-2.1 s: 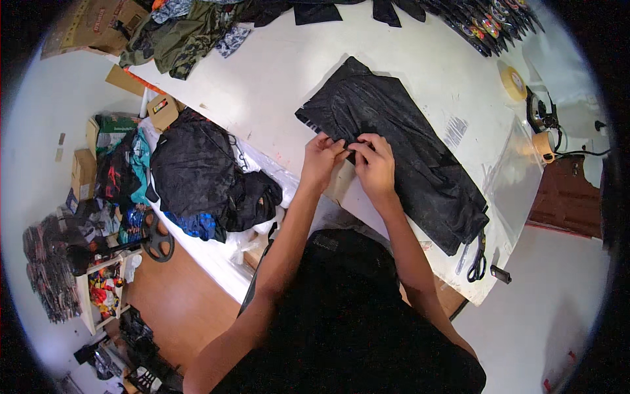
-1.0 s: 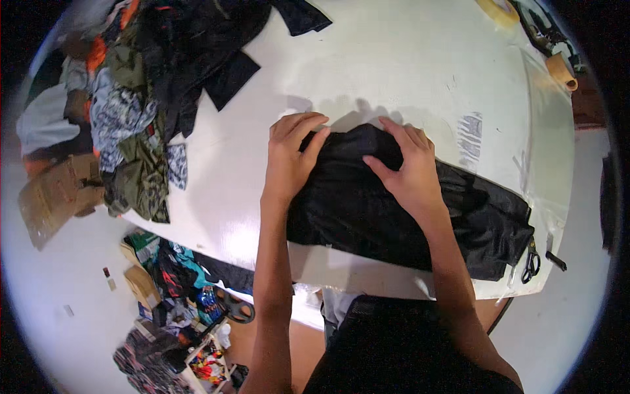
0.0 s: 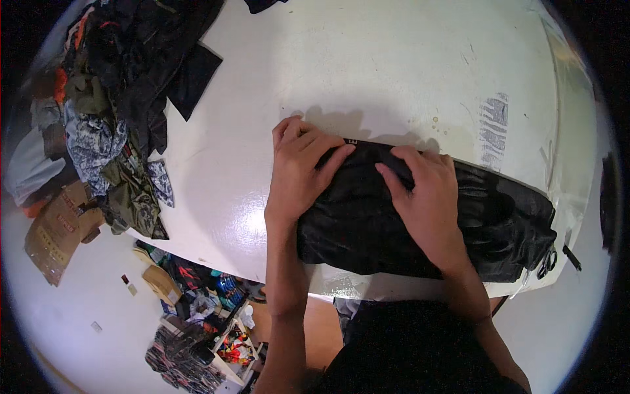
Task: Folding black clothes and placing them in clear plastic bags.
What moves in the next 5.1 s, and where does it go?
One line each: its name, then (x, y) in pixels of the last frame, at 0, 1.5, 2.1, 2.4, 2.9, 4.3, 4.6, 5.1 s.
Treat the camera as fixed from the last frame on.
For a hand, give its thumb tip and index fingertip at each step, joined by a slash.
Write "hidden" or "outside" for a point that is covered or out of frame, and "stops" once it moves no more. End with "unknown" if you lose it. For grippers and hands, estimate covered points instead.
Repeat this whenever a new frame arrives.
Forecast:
black printed shirt: (413, 212) (460, 311) (471, 299) (453, 287) (440, 225) (452, 228) (443, 225) (433, 220)
left hand: (350, 151)/(343, 145) (487, 273)/(486, 248) (515, 301)/(488, 284) (491, 270)/(491, 240) (396, 201)/(378, 192) (386, 179)/(375, 172) (384, 176)/(374, 169) (370, 138)/(369, 123)
right hand: (390, 172)/(398, 156) (519, 296)/(556, 273) (542, 267)/(552, 249) (509, 268)/(519, 244) (517, 210)/(518, 201) (519, 235)/(532, 219) (526, 222)/(531, 213) (404, 158)/(409, 134)

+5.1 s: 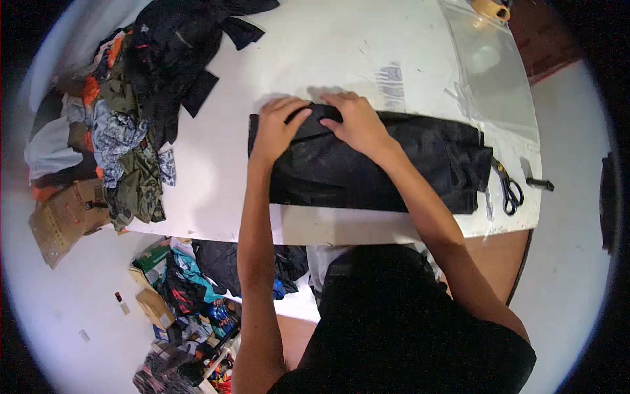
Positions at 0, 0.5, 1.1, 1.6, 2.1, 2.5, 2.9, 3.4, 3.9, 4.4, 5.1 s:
black printed shirt: (366, 165) (365, 168) (364, 169) (361, 166) (372, 160) (355, 160) (326, 154) (347, 154) (333, 159) (327, 158) (326, 160)
left hand: (305, 112)/(304, 103) (315, 118)/(312, 116) (302, 119)/(300, 114) (294, 182)/(287, 169) (328, 143)/(322, 118) (307, 152)/(299, 128) unknown
right hand: (327, 118)/(326, 101) (329, 120)/(330, 114) (310, 132)/(311, 118) (306, 134)/(305, 118) (373, 131)/(373, 119) (439, 156)/(453, 140) (413, 128)/(428, 121) (435, 105)/(437, 94) (332, 140)/(349, 132) (351, 187)/(328, 151) (346, 174)/(336, 141)

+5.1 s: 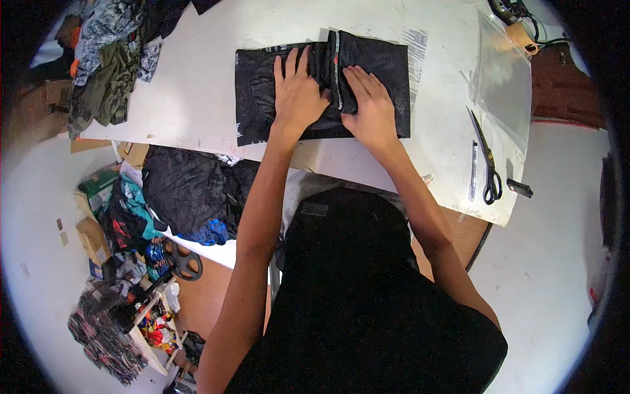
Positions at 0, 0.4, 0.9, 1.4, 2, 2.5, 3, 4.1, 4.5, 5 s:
black printed shirt: (327, 89) (327, 89) (324, 89) (323, 88) (326, 91) (324, 90) (327, 89) (387, 100) (407, 97) (380, 109)
left hand: (325, 92)/(313, 84) (326, 87)/(324, 61) (305, 86)/(309, 58) (311, 92)/(306, 59) (331, 99)/(332, 68) (333, 103)/(329, 64) (328, 118)/(326, 63) (387, 122)/(382, 76) (401, 123)/(394, 88) (351, 61)/(383, 69)
right hand: (343, 108)/(347, 71) (354, 102)/(347, 73) (344, 116)/(336, 85) (318, 125)/(323, 90) (331, 110)/(348, 71) (396, 75)/(417, 63) (385, 77)/(408, 72) (436, 84)/(445, 89) (437, 82)/(451, 79) (382, 79)/(401, 71)

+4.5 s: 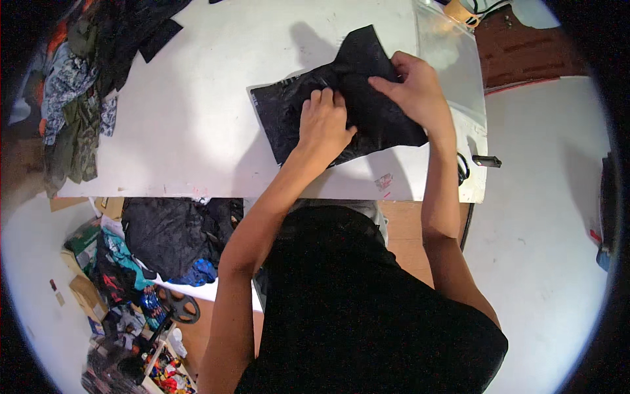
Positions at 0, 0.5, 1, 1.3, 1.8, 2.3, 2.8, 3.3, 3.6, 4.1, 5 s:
black printed shirt: (349, 103) (325, 122) (312, 130) (317, 131) (318, 124) (312, 129) (310, 120) (309, 144) (307, 147) (303, 147) (262, 72)
left hand: (350, 130)/(336, 98) (287, 83)/(321, 82) (280, 93)/(305, 92) (288, 107)/(292, 99) (299, 120)/(293, 107) (297, 176)/(263, 147) (249, 137)/(239, 126) (265, 144)/(249, 145) (248, 129)/(237, 135) (245, 126)/(232, 129) (213, 130)/(214, 122)
right hand: (373, 81)/(388, 74) (317, 94)/(334, 80) (297, 106)/(311, 92) (299, 100)/(305, 86) (265, 84)/(264, 80) (262, 90)/(266, 85) (313, 63)/(318, 68) (340, 91)/(341, 101) (331, 91)/(335, 92) (320, 91)/(321, 83) (329, 88)/(323, 81)

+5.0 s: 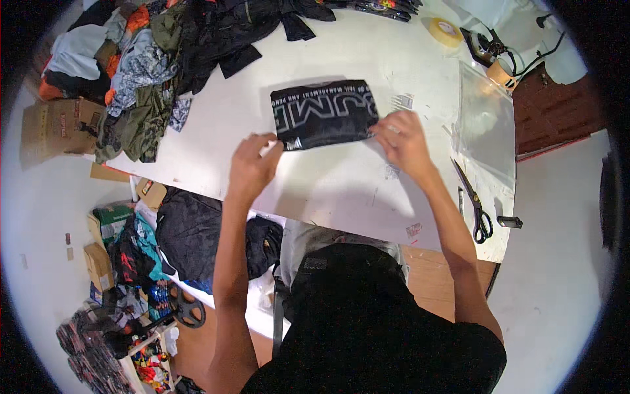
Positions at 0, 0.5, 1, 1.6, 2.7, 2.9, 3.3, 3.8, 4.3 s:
black printed shirt: (325, 114) (329, 144) stops
clear plastic bag: hidden hidden hidden (492, 129) (441, 100) (443, 106) (409, 102) (368, 77) (366, 79)
left hand: (276, 153)/(279, 147) (266, 163)/(266, 155) (321, 122)/(313, 102) (318, 132)/(314, 111) (422, 115)/(421, 124) (417, 118)/(418, 122) (372, 86)/(370, 86) (332, 84)/(327, 84) (330, 88)/(325, 87)
right hand: (378, 138)/(374, 131) (378, 156)/(375, 149) (325, 120)/(328, 99) (409, 136)/(410, 120) (426, 146)/(427, 135) (439, 159)/(445, 148) (471, 170)/(474, 165) (476, 159)/(477, 147) (470, 164)/(469, 147)

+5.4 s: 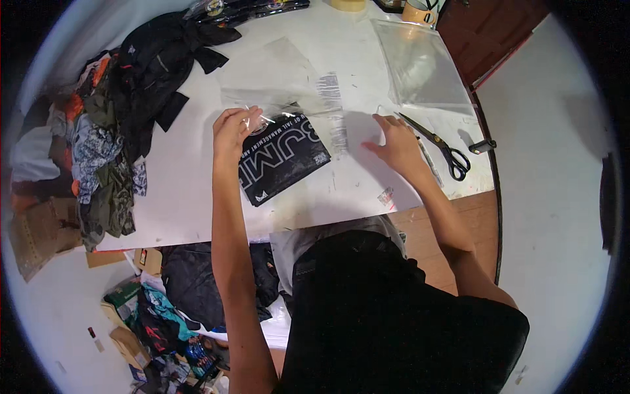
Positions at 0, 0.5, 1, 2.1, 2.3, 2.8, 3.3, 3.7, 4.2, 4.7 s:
black printed shirt: (281, 155) (281, 155) (281, 155) (281, 155) (281, 155) (281, 155) (281, 155) (287, 166) (291, 174) (285, 166)
clear plastic bag: (274, 81) (271, 124) (258, 119) (232, 101) (225, 105) (244, 93) (242, 98) (251, 118) (275, 146) (288, 161)
thin peel-off adhesive liner strip: (380, 112) (391, 130) stops
left hand: (247, 111)/(244, 110) (242, 180)/(232, 167) (221, 154)/(225, 152) (221, 149)/(220, 144) (224, 146)/(222, 139) (232, 141)/(228, 136) (233, 147)/(228, 142) (249, 173)/(242, 167) (269, 204)/(256, 194) (266, 215)/(257, 207)
right hand: (373, 141)/(377, 117) (331, 154)/(323, 138) (310, 134)/(301, 129) (286, 97)/(282, 92) (294, 101)/(289, 97) (321, 116)/(317, 112) (290, 100)/(298, 99) (310, 129)/(306, 116) (335, 166)/(328, 137) (350, 183)/(346, 152)

